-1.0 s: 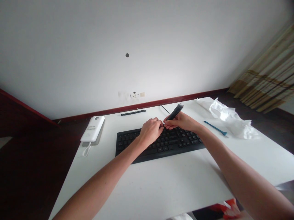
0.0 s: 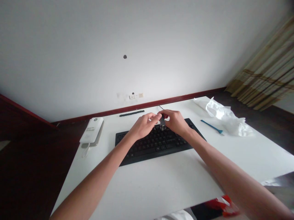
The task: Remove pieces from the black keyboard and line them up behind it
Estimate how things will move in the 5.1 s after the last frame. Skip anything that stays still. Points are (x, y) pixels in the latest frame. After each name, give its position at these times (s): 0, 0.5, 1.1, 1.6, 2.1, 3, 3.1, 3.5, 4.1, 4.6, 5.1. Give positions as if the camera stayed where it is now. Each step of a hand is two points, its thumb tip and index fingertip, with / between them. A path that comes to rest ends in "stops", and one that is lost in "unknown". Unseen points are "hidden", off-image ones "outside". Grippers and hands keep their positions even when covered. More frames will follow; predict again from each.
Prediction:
black keycap puller: (162, 120) (126, 126) (108, 121) (112, 121) (114, 121) stops
black keycap: hidden hidden (154, 120) (154, 110) (148, 109) (147, 111) stops
left hand: (161, 116)/(160, 121) (130, 123)/(131, 123) (111, 122)/(109, 117) (112, 123)/(115, 124) (113, 123)/(116, 123) stops
right hand: (161, 118)/(158, 115) (152, 129)/(147, 122) (155, 120)/(154, 121) (154, 108)/(153, 111) (148, 110)/(147, 110) (149, 111)/(145, 109) (149, 111)/(145, 109) (148, 111)/(144, 109) (145, 112)/(143, 108) stops

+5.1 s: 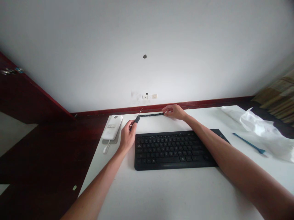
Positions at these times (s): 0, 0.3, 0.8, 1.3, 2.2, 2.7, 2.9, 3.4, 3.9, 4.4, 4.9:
black keycap: hidden hidden hidden hidden hidden (181, 136) (178, 122) (171, 112) (169, 112) stops
right hand: (165, 114)/(163, 111) (164, 114)/(162, 111) (167, 115)/(164, 110) (167, 114)/(163, 111) (181, 131)/(176, 130) (183, 136)/(179, 137) (179, 123)/(174, 121) (173, 113)/(169, 111) (172, 113)/(168, 111) (171, 114)/(167, 111) (170, 114)/(166, 111)

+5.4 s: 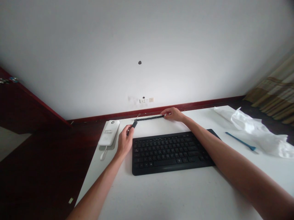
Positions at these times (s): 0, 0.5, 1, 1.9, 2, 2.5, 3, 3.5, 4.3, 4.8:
black keycap: hidden hidden hidden (173, 114) (170, 112) (167, 115) stops
right hand: (166, 117)/(162, 114) (165, 117)/(162, 115) (171, 118)/(169, 117) (175, 115)/(170, 114) (172, 113)/(168, 112) (170, 116)/(165, 115) (171, 116)/(165, 114) (169, 116)/(165, 114) (168, 117)/(164, 115) (173, 112)/(170, 110)

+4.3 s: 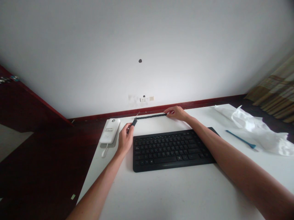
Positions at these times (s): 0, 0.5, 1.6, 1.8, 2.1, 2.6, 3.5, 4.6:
black keycap puller: (133, 123) (133, 123) (179, 117) (199, 108) (206, 113) (194, 119) (198, 119) (204, 115)
left hand: (133, 126)/(135, 127) (133, 126)/(134, 127) (181, 120)/(178, 118) (182, 124)/(180, 118) (177, 128)/(178, 125) (180, 134)/(182, 131) (179, 135)/(183, 133) (190, 132)/(186, 130)
right hand: (169, 115)/(165, 113) (173, 111)/(170, 109) (186, 122)/(184, 118) (208, 106)/(203, 105) (210, 104)/(201, 107) (199, 115)/(191, 115) (196, 126)/(191, 122) (197, 114)/(199, 117)

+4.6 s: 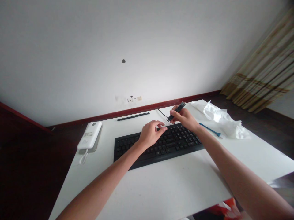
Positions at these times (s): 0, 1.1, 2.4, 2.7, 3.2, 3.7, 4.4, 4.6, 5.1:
black keycap puller: (176, 112) (175, 118) (175, 118) (173, 117) (174, 114) (175, 121) (175, 118) stops
right hand: (171, 111)/(173, 114) (171, 126)/(168, 123) (166, 128)/(166, 125) (166, 128)/(166, 125) (165, 126)/(166, 124) (166, 130)/(166, 127) stops

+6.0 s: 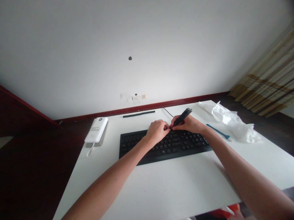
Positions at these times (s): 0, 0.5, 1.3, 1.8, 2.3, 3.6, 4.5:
black keycap puller: (182, 117) (182, 117) (183, 116) (186, 114) (188, 114) stops
left hand: (169, 129)/(169, 129) (169, 129)/(169, 129) (169, 129)/(169, 129) (168, 130)/(169, 129) (167, 128)/(166, 128) (163, 124)/(163, 123) (173, 129)/(172, 128)
right hand: (173, 129)/(172, 126) (172, 128)/(172, 126) (174, 128)/(173, 126) (176, 125)/(175, 123) (177, 124)/(175, 122) (177, 127)/(175, 124) (178, 129)/(177, 125)

